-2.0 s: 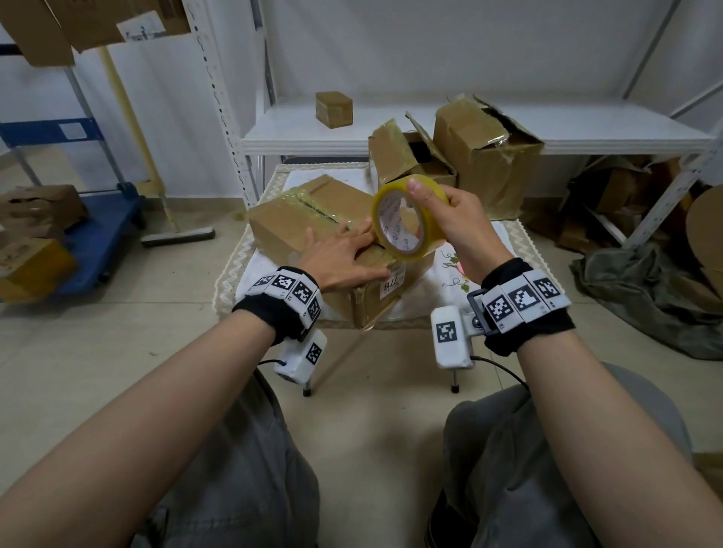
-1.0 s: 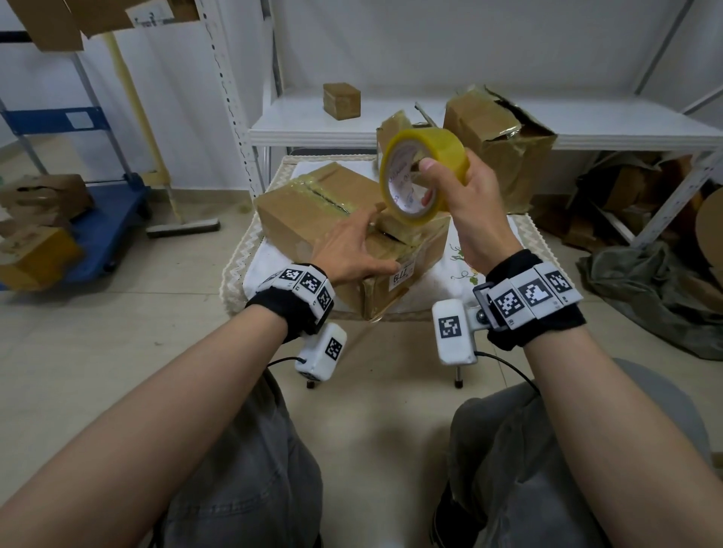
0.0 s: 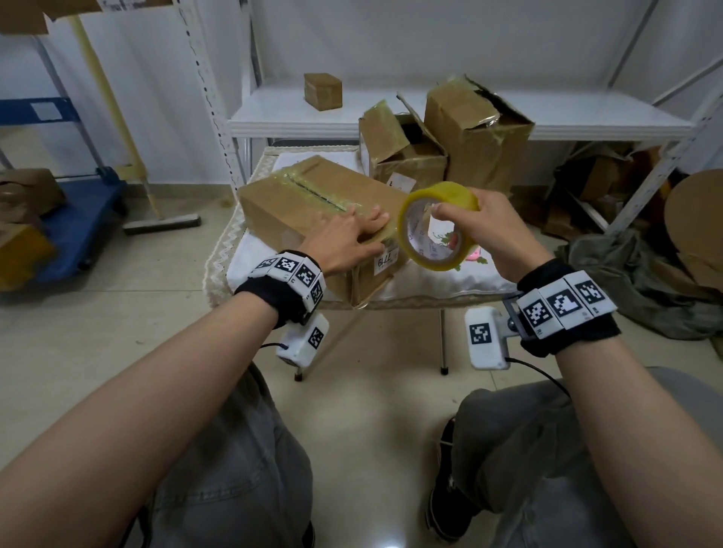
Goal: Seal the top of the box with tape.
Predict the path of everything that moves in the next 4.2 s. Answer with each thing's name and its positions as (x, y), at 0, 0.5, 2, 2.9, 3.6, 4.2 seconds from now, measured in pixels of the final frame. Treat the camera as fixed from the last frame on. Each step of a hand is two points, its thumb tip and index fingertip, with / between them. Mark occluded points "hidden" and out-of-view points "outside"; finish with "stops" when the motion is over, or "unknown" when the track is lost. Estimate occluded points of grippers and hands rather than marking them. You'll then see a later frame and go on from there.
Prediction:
cardboard box with white labels: (322, 220) (317, 204) stops
yellow tape roll: (438, 226) (430, 195) (419, 236) stops
small pink cutter: (472, 253) (472, 253) (439, 154) (403, 184) (398, 196) (452, 203)
left hand: (385, 245)/(386, 210) (381, 206)/(365, 177) (402, 230)/(377, 197) (401, 226)/(381, 206) (402, 227)/(380, 213) (402, 227)/(381, 205)
right hand: (434, 209)/(432, 211) (435, 207)/(436, 184) (435, 157)/(413, 156) (408, 192)/(389, 187) (402, 205)/(386, 206) (453, 213)/(442, 211)

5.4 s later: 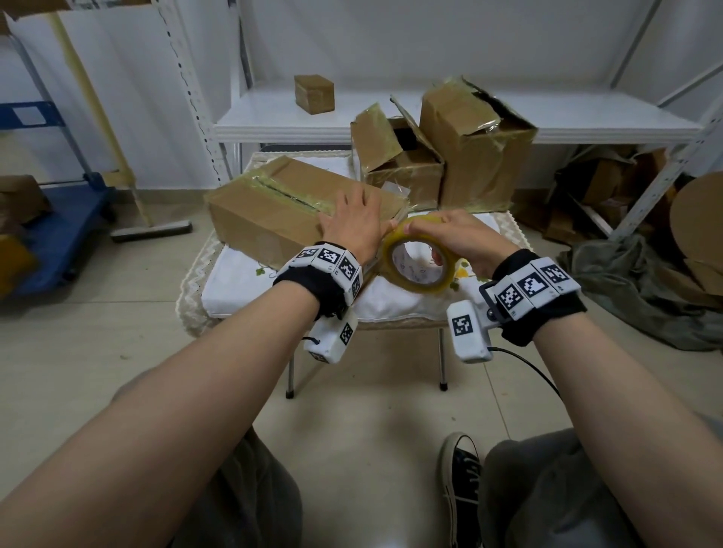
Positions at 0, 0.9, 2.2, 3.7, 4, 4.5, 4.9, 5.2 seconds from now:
yellow tape roll: (419, 255) (427, 249) (423, 252) (425, 254) (428, 254) (427, 254) (435, 254) (434, 248)
small pink cutter: hidden hidden hidden (395, 218) (426, 200) (465, 260) stops
left hand: (392, 218)/(371, 208) (388, 220)/(372, 221) (419, 231)/(372, 227) (421, 235)/(371, 224) (425, 235)/(372, 222) (421, 226)/(372, 227) (394, 216)/(388, 221) (407, 233)/(392, 235)
right hand: (404, 225)/(411, 242) (403, 232)/(423, 234) (475, 251)/(470, 246) (408, 215)/(389, 223) (438, 201)/(421, 205) (416, 219)/(415, 240) (428, 232)/(433, 246) (428, 230)/(430, 234)

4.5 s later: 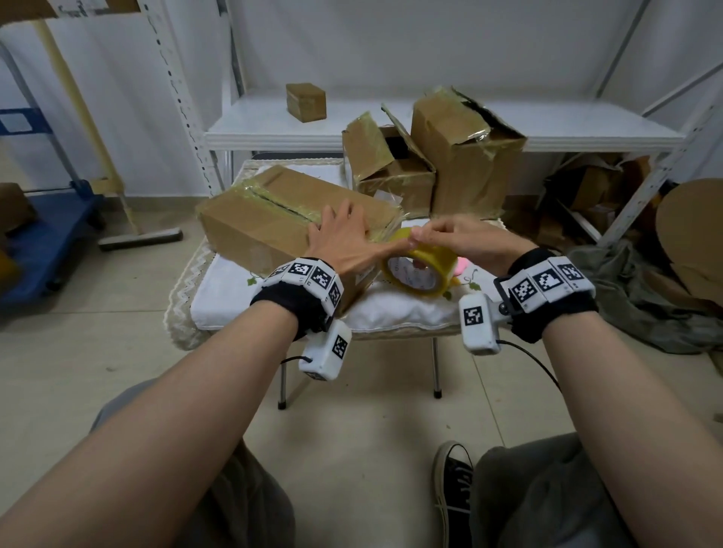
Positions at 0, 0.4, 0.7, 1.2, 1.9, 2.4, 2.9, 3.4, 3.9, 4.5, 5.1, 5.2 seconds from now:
cardboard box with white labels: (296, 226) (298, 226) (298, 226) (298, 226) (298, 227) (300, 228) (300, 228) (299, 234) (296, 152) (284, 169) (286, 193) (287, 192)
yellow tape roll: (419, 263) (427, 263) (425, 258) (425, 250) (468, 243) (480, 245) stops
left hand: (413, 236)/(364, 236) (386, 225)/(380, 230) (399, 242)/(384, 244) (390, 241)/(384, 242) (375, 226)/(379, 225) (382, 234)/(368, 209) (360, 223)/(340, 213) (313, 206)/(316, 199) (279, 163)/(263, 160) (239, 168)/(269, 176) (285, 211)/(232, 179) (286, 221)/(233, 183)
right hand: (408, 228)/(407, 249) (420, 242)/(425, 255) (420, 239)/(422, 244) (425, 237)/(426, 240) (449, 246)/(469, 236) (375, 229)/(383, 219) (372, 216)/(396, 205) (363, 216)/(381, 224) (352, 160)/(382, 158) (276, 223)/(272, 148) (342, 180)/(354, 141) (337, 173)/(367, 139)

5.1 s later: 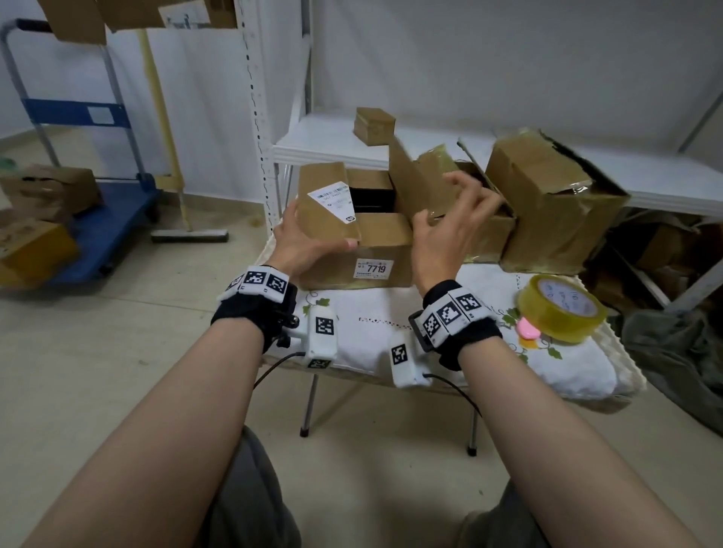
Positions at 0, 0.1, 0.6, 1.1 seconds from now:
cardboard box with white labels: (361, 224) (362, 223) (374, 209) (366, 220)
left hand: (360, 243)/(304, 200) (358, 253)/(304, 204) (339, 235)/(311, 214) (338, 256)/(320, 240)
right hand: (424, 218)/(446, 180) (420, 210)/(459, 178) (426, 213)/(435, 197) (409, 240)/(425, 236)

